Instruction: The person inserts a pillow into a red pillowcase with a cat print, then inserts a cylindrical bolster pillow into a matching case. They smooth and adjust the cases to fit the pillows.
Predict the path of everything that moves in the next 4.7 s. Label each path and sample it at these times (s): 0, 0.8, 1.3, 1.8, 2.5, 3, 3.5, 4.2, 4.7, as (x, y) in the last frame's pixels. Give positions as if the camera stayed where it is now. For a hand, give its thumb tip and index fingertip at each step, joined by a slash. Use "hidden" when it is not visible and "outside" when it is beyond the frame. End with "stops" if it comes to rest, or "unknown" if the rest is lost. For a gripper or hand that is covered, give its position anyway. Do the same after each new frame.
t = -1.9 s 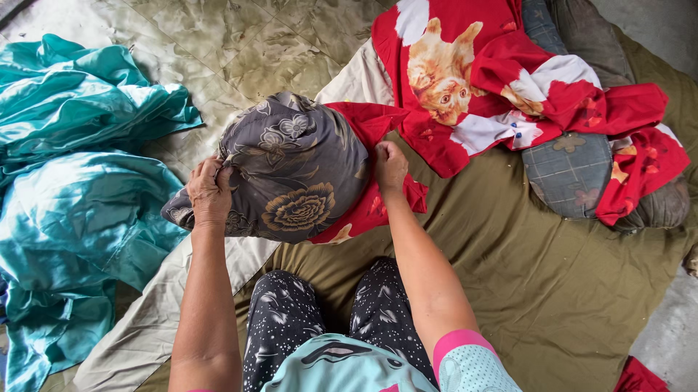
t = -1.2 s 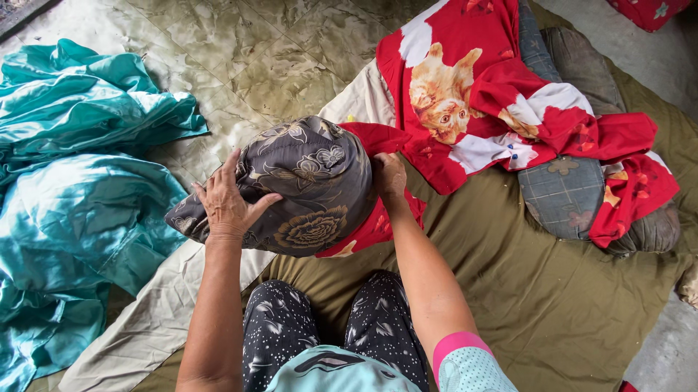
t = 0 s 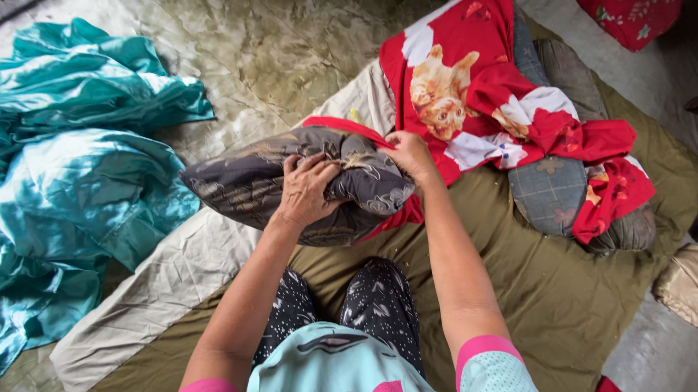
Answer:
dark gray floral pillow: (300, 187) (323, 185) (347, 185) (350, 191) (366, 205) stops
red cat-print pillowcase: (365, 133) (345, 120) (342, 114) (335, 119) (337, 124) (342, 130) (347, 122) (381, 145) (352, 134)
left hand: (350, 202)/(341, 165) (332, 176)/(314, 143) (309, 184)/(302, 146) (316, 183)/(307, 147) (344, 174)/(340, 161) (344, 159)/(337, 153) (363, 152)/(356, 142) (348, 154)/(334, 150) (340, 188)/(326, 158)
right hand: (380, 147)/(385, 145) (399, 163)/(398, 153) (384, 130)/(394, 131) (363, 135)/(372, 128) (360, 135)/(366, 140) (365, 141)/(370, 143) (367, 142)/(367, 141) (358, 169)/(371, 155) (365, 159)/(377, 141)

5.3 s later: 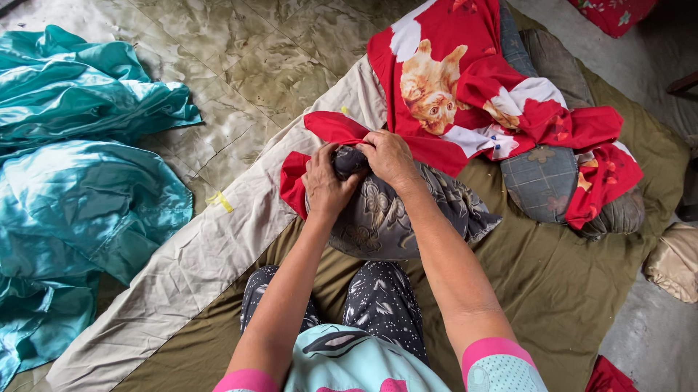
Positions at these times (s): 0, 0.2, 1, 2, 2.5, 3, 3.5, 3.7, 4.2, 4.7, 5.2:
dark gray floral pillow: (380, 209) (384, 200) (377, 189) (363, 134) (367, 122) (370, 128) (362, 136) (366, 137) (368, 131) (369, 136) (368, 129)
red cat-print pillowcase: (338, 131) (365, 134) (300, 180) (317, 201) (322, 195) (323, 202) (327, 223) (331, 225) (328, 221) stops
left hand: (360, 174)/(335, 146) (356, 153)/(334, 128) (327, 170)/(324, 180) (261, 195)/(244, 193) (275, 177)/(270, 177) (292, 166)/(279, 166) (302, 186)/(301, 193) (293, 169)/(298, 174) (320, 158)/(313, 159) (316, 143)/(311, 142) (328, 146)/(321, 137)
right hand: (354, 148)/(364, 142) (355, 196)/(370, 136) (397, 160)/(423, 154) (358, 186)/(368, 174) (398, 152)/(404, 156) (389, 156)/(393, 161) (354, 158)/(366, 148) (341, 161)/(347, 145) (354, 137)/(359, 140) (365, 168)/(374, 168) (385, 153)/(394, 156)

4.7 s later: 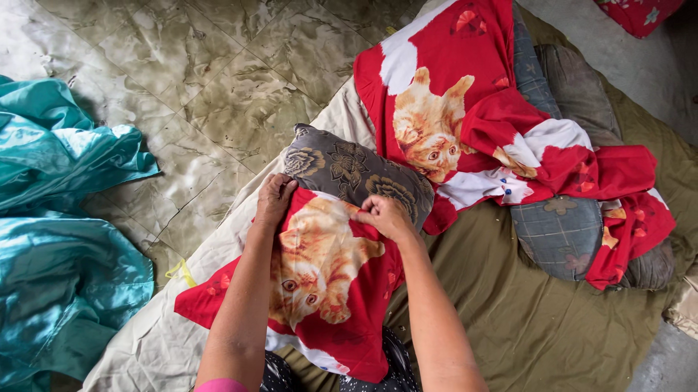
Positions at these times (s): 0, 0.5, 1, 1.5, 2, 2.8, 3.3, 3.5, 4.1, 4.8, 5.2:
dark gray floral pillow: (358, 174) (357, 167) (353, 161) (334, 163) (329, 161) (311, 153) (317, 182) (320, 182) (321, 187) (340, 227) (345, 223)
red cat-print pillowcase: (314, 278) (316, 277) (324, 272) (316, 270) (317, 271) (316, 264) (312, 275) (310, 271) (310, 278) (294, 290) (305, 281)
left hand: (295, 182)/(290, 181) (309, 189)/(301, 177) (310, 175)/(310, 190) (264, 176)/(262, 197) (266, 175)/(253, 179) (210, 186)/(230, 177) (236, 194)/(247, 194) (244, 196)/(253, 196) (231, 207)/(234, 194) (250, 225)/(256, 211) (274, 239)/(276, 228)
right hand: (354, 217)/(365, 214) (377, 198)/(388, 200) (401, 184)/(402, 189) (377, 221)/(385, 222) (394, 186)/(404, 193) (417, 174)/(410, 166) (418, 186)/(400, 182) (407, 199)/(395, 204) (412, 201)/(406, 193) (301, 231)/(306, 190) (323, 220)/(323, 199)

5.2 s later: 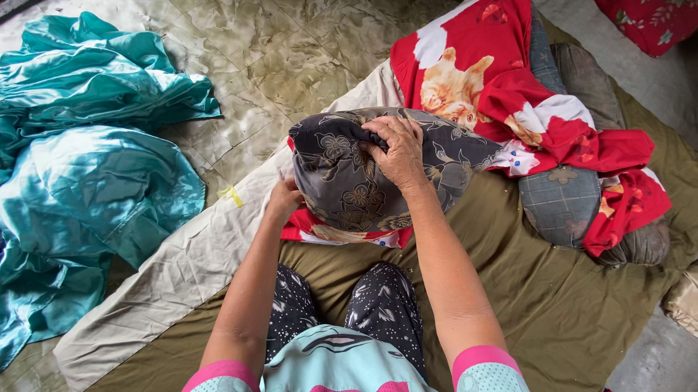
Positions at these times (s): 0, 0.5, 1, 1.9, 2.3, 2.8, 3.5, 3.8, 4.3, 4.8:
dark gray floral pillow: (376, 171) (373, 178) (374, 266) (374, 291) (366, 296) (365, 299) (328, 200) (313, 198) (310, 198) (301, 177)
red cat-print pillowcase: (333, 232) (324, 235) (331, 186) (359, 203) (354, 199) (351, 207) (353, 131) (346, 129) (339, 126) (344, 104)
left hand: (310, 191)/(313, 183) (280, 159)/(291, 161) (323, 190)/(318, 180) (350, 265)/(328, 254) (359, 229)/(361, 211) (340, 316)/(377, 245) (273, 156)/(298, 133) (295, 160)/(299, 123) (287, 160)/(287, 143) (273, 122)/(266, 112)
right hand: (363, 148)/(365, 127) (331, 181)/(338, 135) (377, 188)/(383, 171) (423, 224)/(426, 224) (433, 234)/(442, 234) (406, 241)/(412, 237) (383, 169)/(381, 159) (355, 156)/(358, 152) (364, 150)/(363, 153) (367, 170)/(369, 169)

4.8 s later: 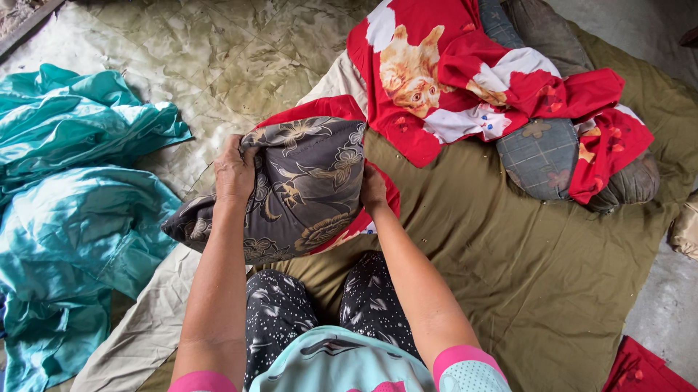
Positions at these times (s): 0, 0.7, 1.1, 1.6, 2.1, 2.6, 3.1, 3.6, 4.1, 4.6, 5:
dark gray floral pillow: (292, 191) (287, 184) (305, 186) (310, 195) (334, 207) (342, 215) (349, 228) (355, 227) (355, 234) (355, 244) (350, 237)
red cat-print pillowcase: (322, 111) (385, 88) (344, 109) (340, 116) (326, 113) (333, 118) (329, 134) (333, 140) (329, 148) (332, 161) (328, 147)
left hand: (252, 143)/(243, 135) (242, 196)/(240, 181) (246, 192)/(231, 183) (280, 186)/(267, 182) (290, 184)/(275, 174) (301, 171)/(296, 173) (322, 203)/(311, 208) (299, 169)/(293, 167) (290, 157)/(259, 147) (288, 201)/(287, 205) (290, 200)/(288, 203)
right hand: (358, 171)/(360, 170) (266, 95)/(274, 91) (351, 171)/(370, 158) (354, 170)/(368, 161) (364, 160)/(380, 133) (380, 161)/(383, 158) (388, 176)/(391, 171) (360, 150)/(367, 137) (362, 143)/(365, 130) (377, 148)/(381, 147) (399, 161)/(407, 166)

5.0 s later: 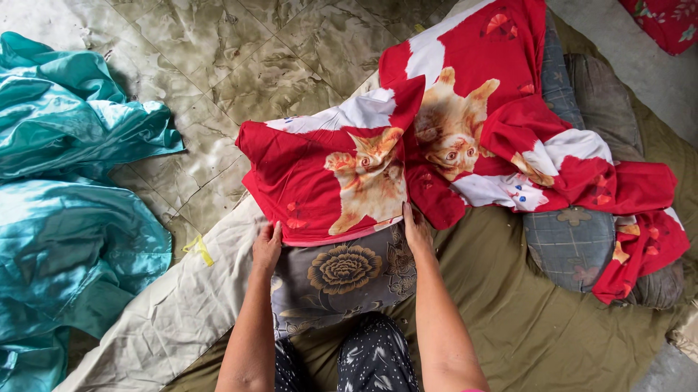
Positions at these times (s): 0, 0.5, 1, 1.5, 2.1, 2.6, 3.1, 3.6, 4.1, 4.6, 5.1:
dark gray floral pillow: (340, 274) (335, 265) (339, 289) (340, 288) (341, 295) (343, 298) (343, 307) (347, 309) (355, 313) (343, 312) (337, 304)
red cat-print pillowcase: (329, 169) (308, 168) (312, 185) (312, 183) (303, 199) (311, 201) (312, 204) (318, 203) (322, 213) (302, 216) (301, 209)
left hand: (279, 223)/(275, 223) (259, 220)/(267, 219) (279, 254)/(259, 235) (292, 253)/(281, 236) (295, 280)/(283, 287) (283, 249)/(268, 241) (268, 246)/(255, 239) (272, 242)/(270, 241) (287, 274)/(286, 273) (265, 252)/(247, 243) (251, 251)/(248, 253)
right hand: (407, 201)/(412, 202) (407, 197)/(398, 199) (357, 220)/(369, 201) (343, 234)/(347, 228) (343, 253)/(348, 248) (345, 250)/(353, 240) (328, 253)/(329, 247) (300, 241)/(301, 216) (298, 227)/(307, 208) (361, 195)/(372, 191) (403, 235)/(407, 232)

